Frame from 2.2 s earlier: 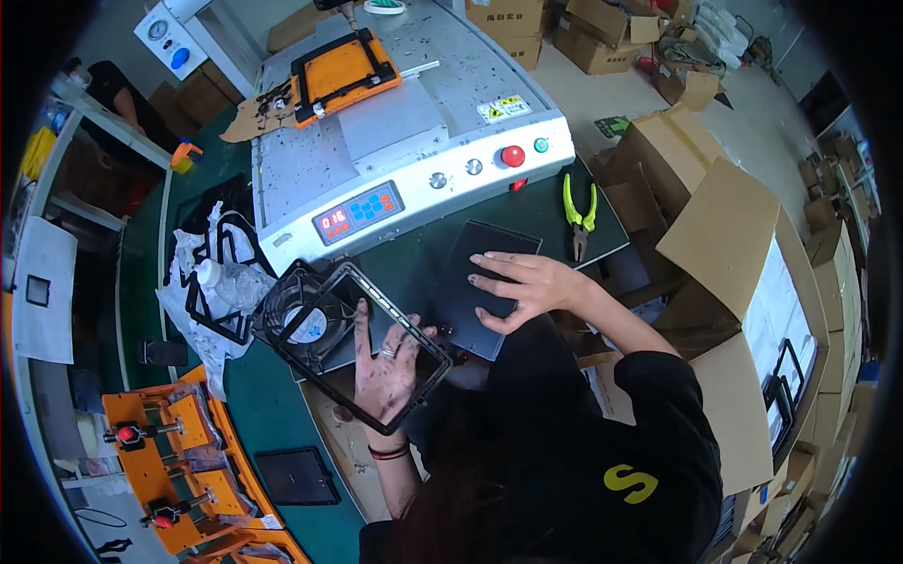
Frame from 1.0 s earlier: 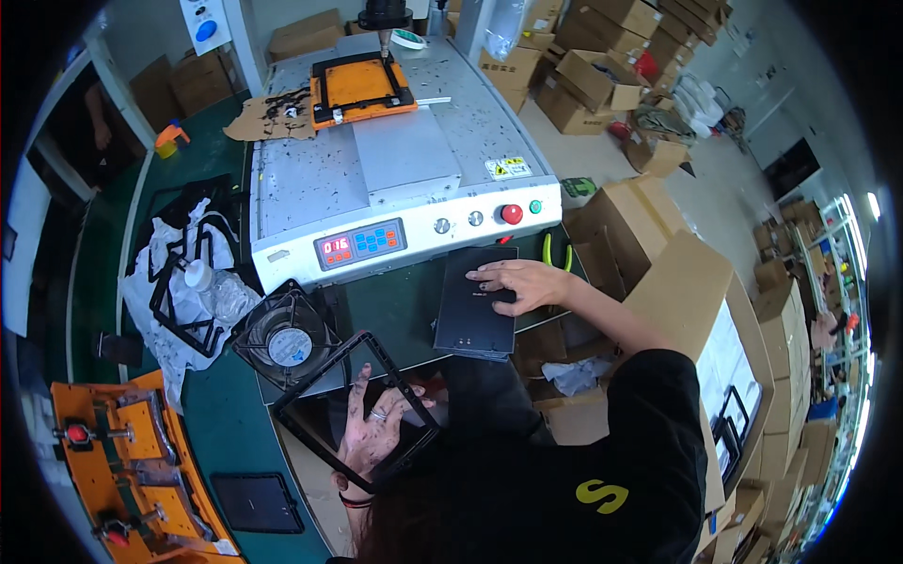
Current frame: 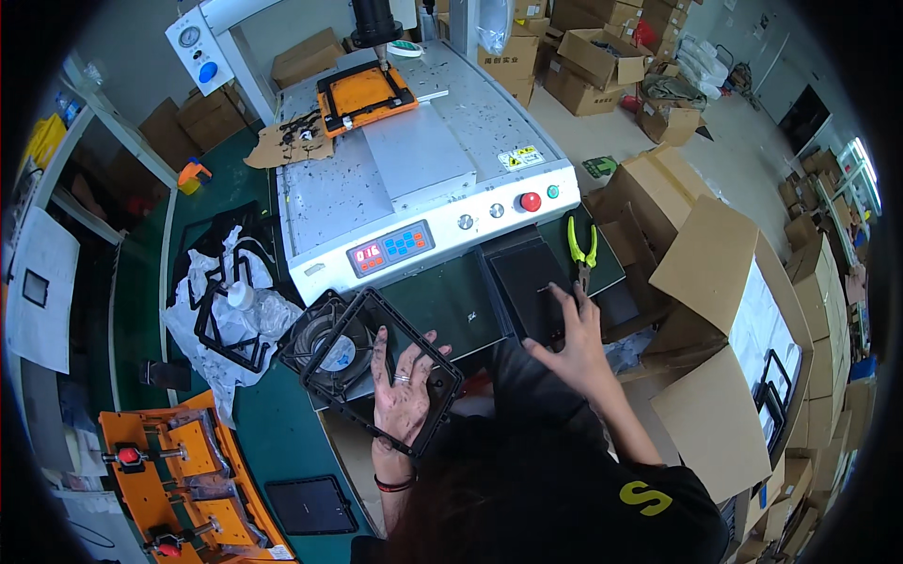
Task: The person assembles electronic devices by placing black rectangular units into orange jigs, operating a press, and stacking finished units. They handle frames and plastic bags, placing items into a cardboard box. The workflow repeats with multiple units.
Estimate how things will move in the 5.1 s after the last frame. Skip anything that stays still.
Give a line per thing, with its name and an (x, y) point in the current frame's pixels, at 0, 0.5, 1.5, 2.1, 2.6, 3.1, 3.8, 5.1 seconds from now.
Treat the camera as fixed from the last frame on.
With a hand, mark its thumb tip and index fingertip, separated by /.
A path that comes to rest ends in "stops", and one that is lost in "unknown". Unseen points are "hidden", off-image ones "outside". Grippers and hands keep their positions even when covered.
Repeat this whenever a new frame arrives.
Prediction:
black rectangular plastic frame: (384, 374) (382, 362) (398, 364) (383, 405) (362, 563) (338, 555) outside outside
black tablet back panel: (536, 289) (419, 365) (401, 364) (383, 405) (362, 563) (338, 555) outside outside
left hand: (432, 375)/(438, 348) (395, 399)/(409, 354) (381, 394)/(422, 341) (373, 437)/(338, 420) outside outside outside outside
right hand: (532, 340)/(557, 284) (463, 445)/(432, 382) (442, 434)/(421, 379) (420, 373)/(405, 368) (424, 553)/(373, 552) outside outside outside

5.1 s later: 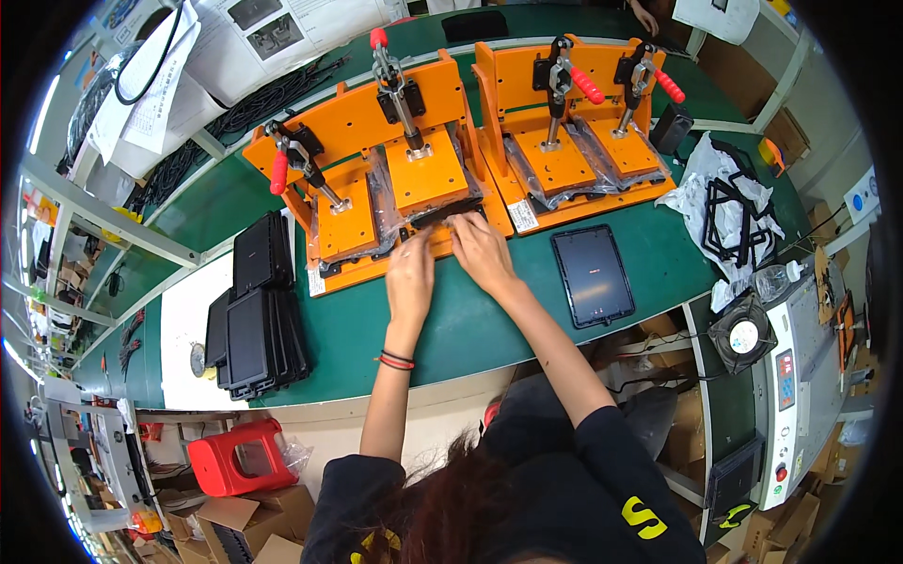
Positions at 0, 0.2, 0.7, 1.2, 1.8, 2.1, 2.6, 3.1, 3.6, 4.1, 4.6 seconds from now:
black rectangular plastic frame: (443, 214) (445, 210) (451, 213) (443, 215) (443, 213) (465, 219) (489, 267) (518, 310) (527, 307) stops
black tablet back panel: (443, 214) (445, 210) (451, 213) (443, 215) (443, 213) (465, 219) (489, 267) (518, 310) (527, 307) stops
left hand: (422, 247)/(421, 230) (438, 235)/(438, 210) (427, 221)/(420, 216) (418, 225)/(411, 219) (417, 223)/(412, 218) (417, 226)/(412, 220) (423, 250)/(406, 226) (392, 256)/(376, 244) (436, 265)/(417, 236) (369, 211)/(368, 222) (362, 190)/(349, 189)
right hand: (456, 234)/(454, 218) (464, 232)/(463, 214) (453, 229)/(470, 216) (456, 224)/(466, 217) (460, 219)/(462, 216) (481, 247)/(481, 237) (530, 323)/(523, 303) (530, 364)/(530, 345) (455, 236)/(467, 202) (482, 169)/(480, 180) (495, 209)/(500, 214)

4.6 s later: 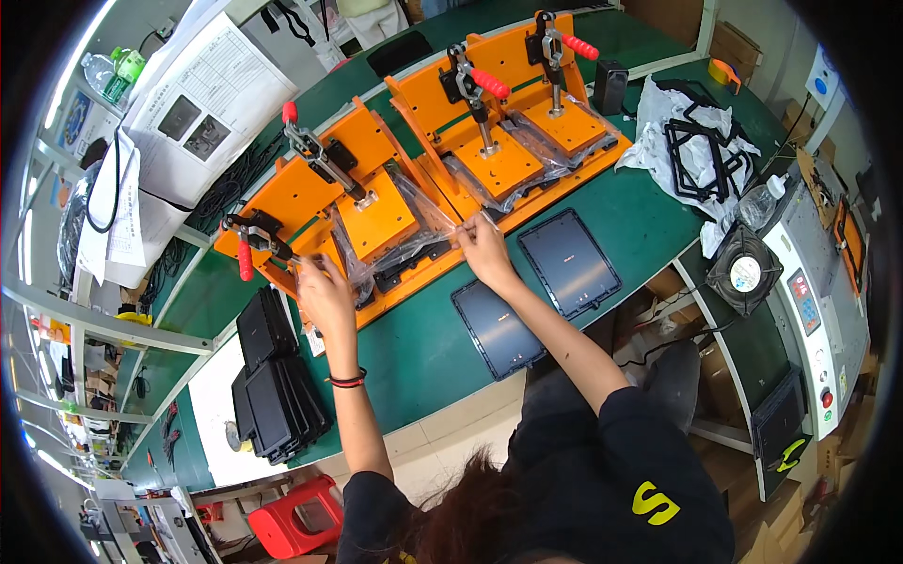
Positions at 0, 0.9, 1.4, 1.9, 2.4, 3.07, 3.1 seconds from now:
red-handled toggle clamp with orange press plate: (320, 155) (329, 132) hidden hidden hidden (789, 311) (789, 311)
black rectangular plastic frame: hidden outside outside outside (774, 495) (834, 417) (835, 425)
left hand: (327, 251)/(316, 253) (346, 135)/(346, 121) (767, 382)/(771, 376) (780, 363)/(782, 356) (802, 425)/(774, 475) (855, 332)/(850, 271) (858, 311)/(848, 239)
right hand: (458, 228)/(465, 230) (622, 345)/(618, 338) unknown

